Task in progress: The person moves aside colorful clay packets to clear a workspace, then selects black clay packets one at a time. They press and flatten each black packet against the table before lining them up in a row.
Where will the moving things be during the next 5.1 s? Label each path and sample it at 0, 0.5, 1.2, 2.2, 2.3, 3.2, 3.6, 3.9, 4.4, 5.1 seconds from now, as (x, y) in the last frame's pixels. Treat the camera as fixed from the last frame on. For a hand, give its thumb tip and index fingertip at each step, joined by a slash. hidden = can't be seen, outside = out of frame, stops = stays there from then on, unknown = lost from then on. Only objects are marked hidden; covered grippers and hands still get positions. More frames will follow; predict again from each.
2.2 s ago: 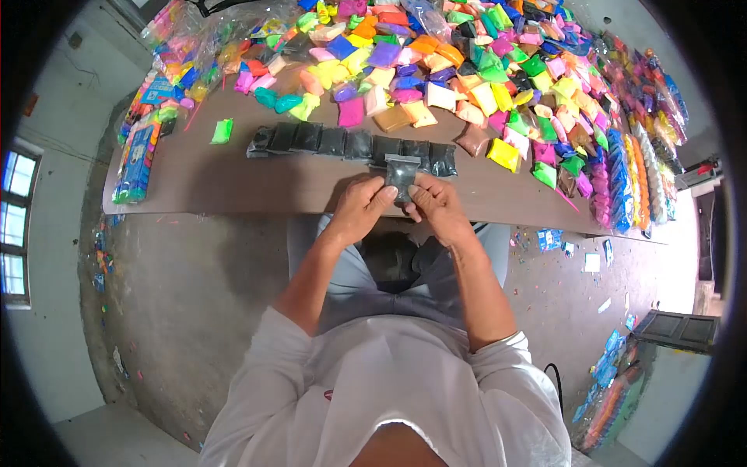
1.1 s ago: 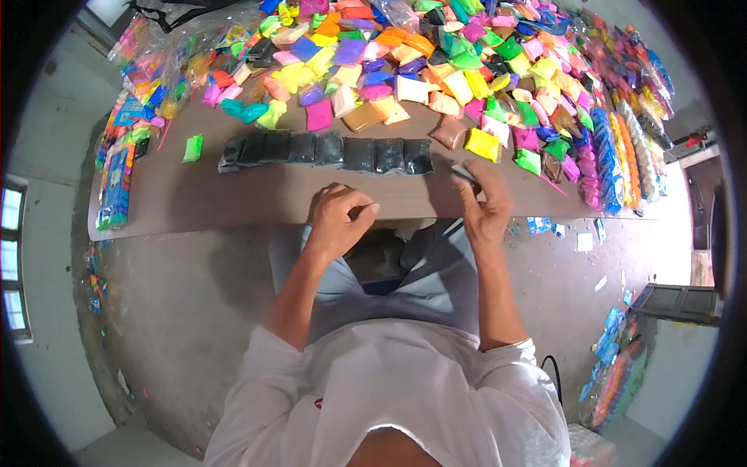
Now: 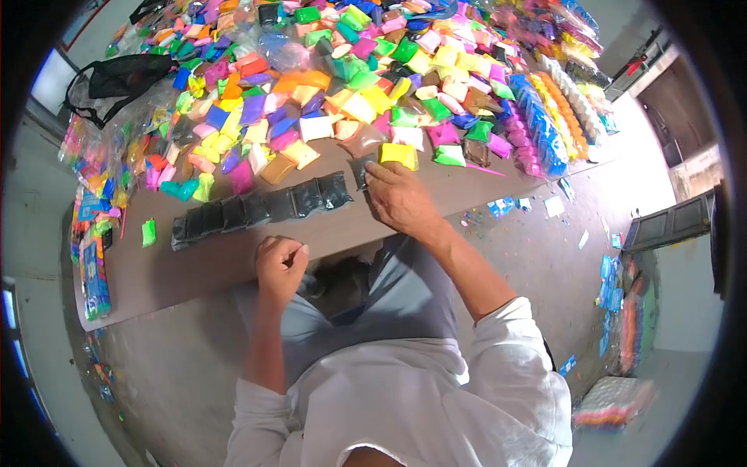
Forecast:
black clay packet: hidden hidden (500, 122) (308, 237) (307, 240) (420, 172) (400, 158) (402, 162) (398, 170) (392, 184)
yellow clay packet: (398, 156) (398, 156) (398, 156) (398, 156) (398, 156) (398, 156) (382, 149) (388, 139) stops
left hand: (304, 250)/(299, 252) (303, 250)/(299, 251) (304, 248)/(299, 251) (302, 246)/(297, 248) (306, 251)/(298, 249) (307, 250)/(303, 257) (307, 250)/(303, 256) (306, 251)/(303, 255) (306, 249)/(302, 254) (287, 246)/(283, 254)
right hand: (374, 194)/(370, 182) (496, 125)/(494, 115) (504, 139)/(507, 117) (311, 234)/(312, 218) (310, 238)/(308, 221) (414, 168)/(412, 163) (400, 152)/(394, 148) (399, 154)/(397, 143) (365, 176)/(357, 161) (307, 208)/(297, 186)

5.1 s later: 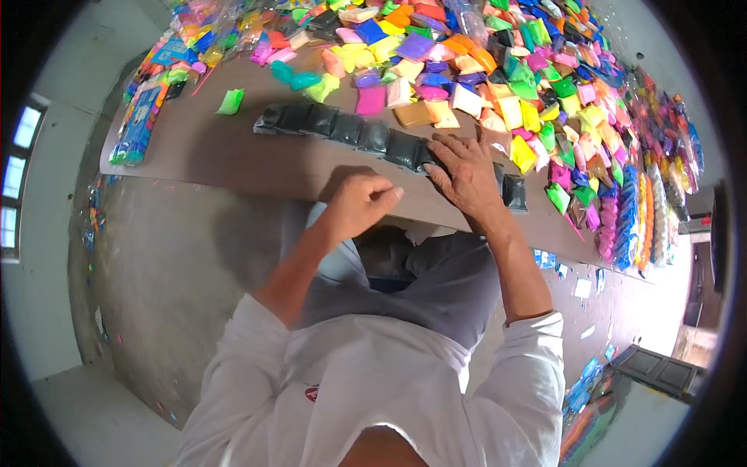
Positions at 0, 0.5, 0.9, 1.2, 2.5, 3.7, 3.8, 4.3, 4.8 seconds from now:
black clay packet: (515, 193) (515, 193) (515, 193) (515, 193) (516, 193) hidden hidden hidden (418, 155)
black clay packet: (464, 167) (464, 167) (464, 167) (464, 167) (464, 167) (458, 155) (450, 152) (395, 137) (392, 136)
black clay packet: (430, 158) (430, 158) (430, 158) (430, 158) (430, 158) (432, 153) (423, 151) (369, 139) (365, 136)
black clay packet: (404, 149) (404, 149) (404, 149) (404, 149) (404, 149) (399, 147) (391, 146) (339, 136) (323, 136)
black clay packet: (375, 137) (375, 137) (375, 137) (375, 137) (375, 137) (371, 138) (366, 136) (316, 127) (306, 123)
black clay packet: (347, 128) (347, 128) (347, 128) (347, 128) (347, 128) (347, 128) (347, 128) (297, 122) (284, 116)
black clay packet: (320, 120) (320, 120) (320, 120) (320, 120) (320, 120) (320, 120) (320, 120) (279, 112) (266, 107)
black clay packet: (294, 117) (294, 117) (294, 117) (294, 117) (294, 117) hidden hidden (268, 111) (252, 106)
black clay packet: (270, 118) (270, 118) (270, 118) (270, 118) (270, 118) hidden hidden hidden (234, 115)
light green clay packet: (230, 102) (230, 102) (230, 102) (230, 102) (230, 102) (230, 102) (230, 102) (227, 99) (213, 95)
left hand: (396, 192)/(385, 197) (343, 158)/(332, 171) (307, 148)/(301, 155) (305, 150)/(302, 155) (311, 158)/(305, 163) (294, 111)/(288, 108) (286, 110)/(280, 107) (258, 104)/(253, 104) (239, 112)/(237, 113)
right hand: (433, 169)/(435, 143) (401, 150)/(404, 121) (376, 150)/(377, 124) (321, 128)/(322, 97) (537, 169)/(541, 156) (446, 171)/(452, 141) (441, 168)/(445, 139) (386, 156)/(391, 129) (332, 158)/(342, 113)

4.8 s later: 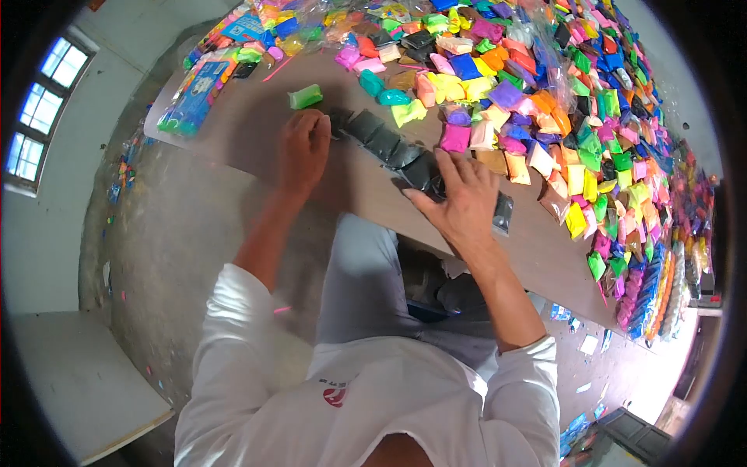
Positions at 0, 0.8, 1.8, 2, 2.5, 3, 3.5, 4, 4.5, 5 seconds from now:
black clay packet: (501, 210) (501, 210) (501, 210) (501, 210) (501, 210) (480, 195) (490, 194) (500, 192) stops
black clay packet: (502, 212) (530, 240) (526, 235) (526, 236) (525, 224) (500, 209) (507, 206) (513, 203) (519, 200) (519, 200)
black clay packet: (423, 173) (435, 166) (435, 166) (435, 166) (435, 166) (435, 166) (428, 167) (441, 171) (427, 169) (427, 169)
black clay packet: (322, 119) (313, 108) (320, 100) (322, 99) stops
light green clay packet: (306, 96) (306, 96) (313, 80) (321, 72) stops
left hand: (329, 118)/(323, 117) (310, 119)/(305, 125) (298, 85)/(300, 95) (305, 78)/(307, 88) (276, 107)/(285, 117) (292, 123)/(286, 131) (291, 126)/(284, 132) (289, 125)/(281, 132) (286, 129)/(279, 132) (308, 157)/(301, 166)
right hand: (418, 193)/(440, 152) (519, 247)/(536, 222) (524, 242)/(535, 217) (524, 243)/(535, 218) (520, 238)/(535, 214) (490, 234)/(500, 196) (490, 207)/(494, 179) (518, 208)/(531, 186) (605, 170)/(605, 163) (614, 168)/(613, 165)

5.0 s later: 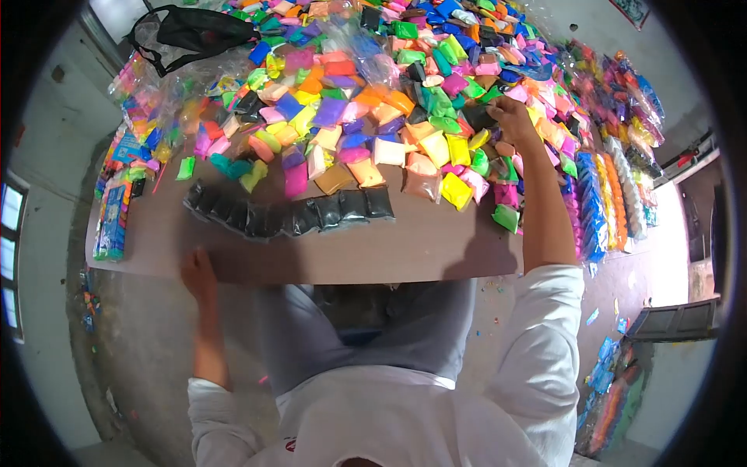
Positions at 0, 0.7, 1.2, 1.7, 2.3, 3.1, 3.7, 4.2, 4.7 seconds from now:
black clay packet: (479, 114) (374, 273) (360, 308) (368, 301) (386, 326) (375, 325) (397, 288) (414, 209) (407, 208)
left hand: (198, 248)/(199, 257) (366, 275)/(374, 289) (351, 314)/(361, 328) (356, 310)/(372, 321) (382, 333)/(377, 342) (374, 337)/(367, 346) (358, 311)/(364, 329) (256, 245)/(262, 262) (275, 243)/(272, 258)
right hand: (485, 111)/(483, 109) (391, 273)/(390, 268) (365, 302)/(361, 296) (370, 310)/(365, 302) (384, 330)/(379, 328) (373, 320)/(381, 333) (398, 300)/(409, 279) (419, 210)/(431, 208) (411, 208)/(419, 203)

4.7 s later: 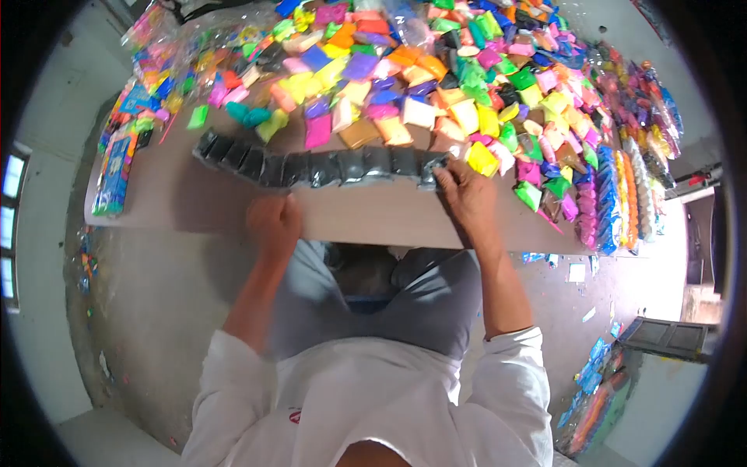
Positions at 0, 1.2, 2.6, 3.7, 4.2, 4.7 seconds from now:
right hand: (440, 170)/(447, 167) (358, 181)/(358, 153) (263, 182)/(259, 157) (246, 150)/(246, 140) (536, 96)/(536, 89) (461, 38)/(471, 43)

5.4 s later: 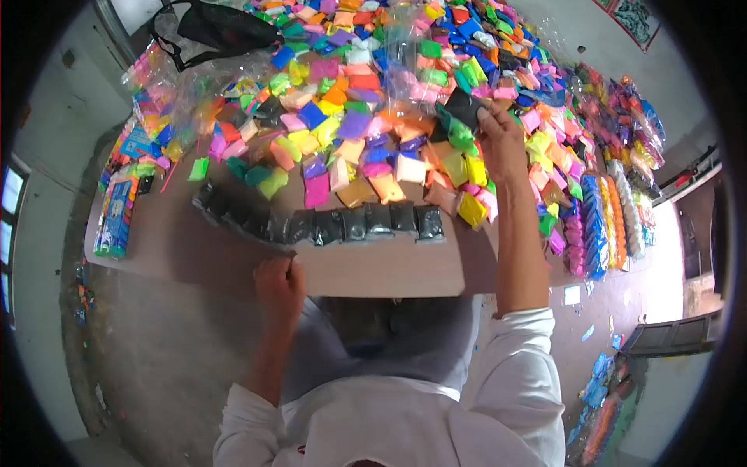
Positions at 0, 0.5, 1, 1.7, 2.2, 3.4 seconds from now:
black clay packet: (463, 109) (382, 299) (376, 319) (382, 323) (383, 325) (473, 232)
left hand: (295, 260)/(292, 268) (377, 292)/(381, 302) (367, 312)/(377, 320) (374, 317)/(384, 325) (373, 314)/(381, 324) (325, 261)/(322, 275)
right hand: (479, 109)/(473, 99) (396, 299)/(391, 277) (390, 315)/(384, 312) (402, 319)/(391, 314) (404, 321)/(388, 314) (480, 226)/(476, 224)

